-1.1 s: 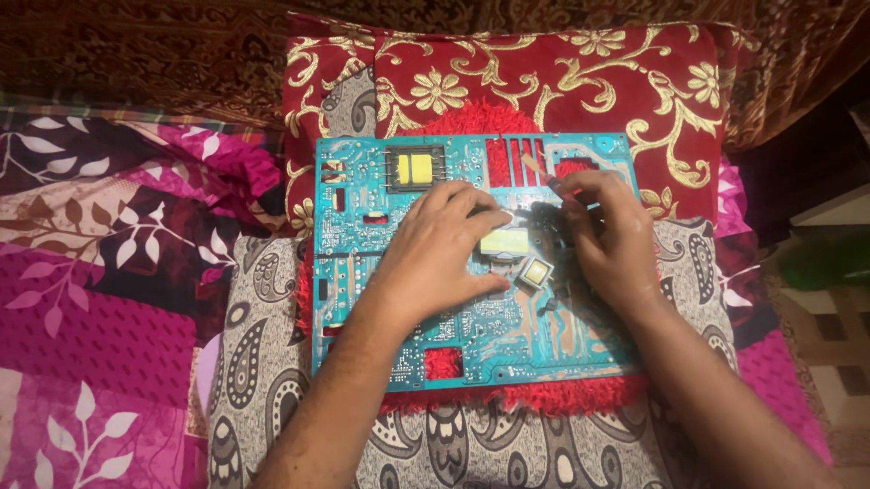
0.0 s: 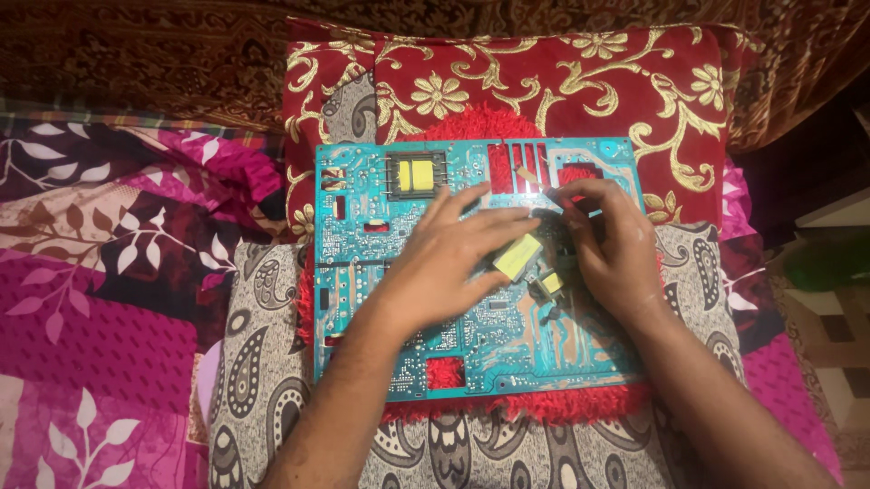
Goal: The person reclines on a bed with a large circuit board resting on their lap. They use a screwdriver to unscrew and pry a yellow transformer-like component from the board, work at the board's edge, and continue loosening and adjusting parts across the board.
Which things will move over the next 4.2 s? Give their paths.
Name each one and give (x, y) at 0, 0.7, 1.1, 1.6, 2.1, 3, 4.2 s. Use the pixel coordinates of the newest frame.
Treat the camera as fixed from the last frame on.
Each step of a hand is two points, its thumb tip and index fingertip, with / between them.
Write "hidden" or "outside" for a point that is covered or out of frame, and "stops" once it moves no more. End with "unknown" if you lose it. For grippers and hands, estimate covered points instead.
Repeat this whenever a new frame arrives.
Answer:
large yellow rectangular transformer: (518, 257) (470, 202) (471, 199) (488, 225) (494, 257) (512, 263) (511, 256)
thin metal screwdriver: (545, 189) (548, 186) (550, 186) (550, 184) (557, 186) (586, 199) (549, 185)
left hand: (503, 281)/(532, 222) (445, 175)/(481, 181) (479, 213)/(474, 174) (494, 233)/(492, 208) (513, 281)/(508, 217) (518, 293)/(514, 241) (448, 205)/(429, 144)
right hand: (569, 212)/(569, 190) (572, 211)/(577, 186) (572, 212)/(575, 185) (575, 212)/(578, 182) (575, 210)/(576, 181) (595, 225)/(578, 185) (562, 206)/(551, 174)

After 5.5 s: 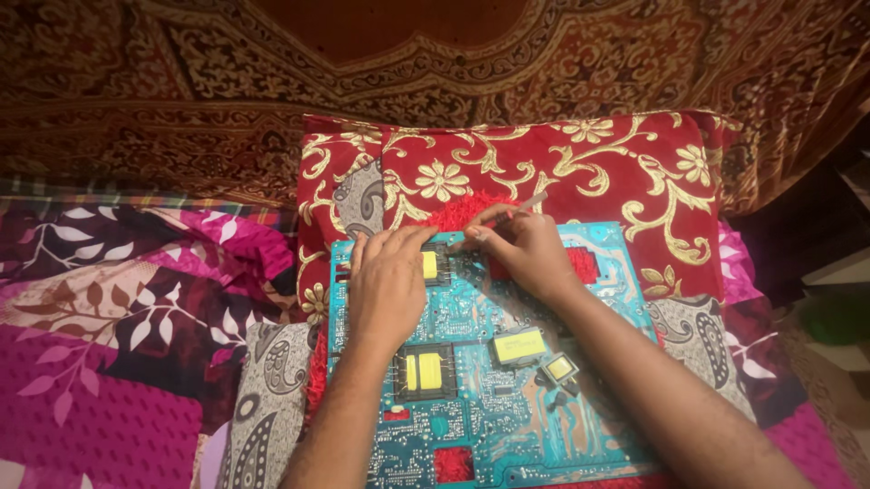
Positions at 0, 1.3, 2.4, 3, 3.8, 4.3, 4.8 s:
thin metal screwdriver: (503, 219) (466, 199) (434, 228) (450, 305) (450, 209) (458, 204) (449, 217)
left hand: (418, 254)/(431, 226) (420, 258)/(427, 230) (428, 262)/(424, 229) (422, 255)/(429, 226) (424, 260)/(427, 228) (429, 262)/(429, 227) (457, 275)/(428, 226)
right hand: (477, 229)/(471, 235) (445, 228)/(446, 181) (444, 231)/(440, 219) (459, 310)/(446, 309) (455, 225)/(451, 214) (455, 204)/(452, 174) (441, 204)/(440, 207)

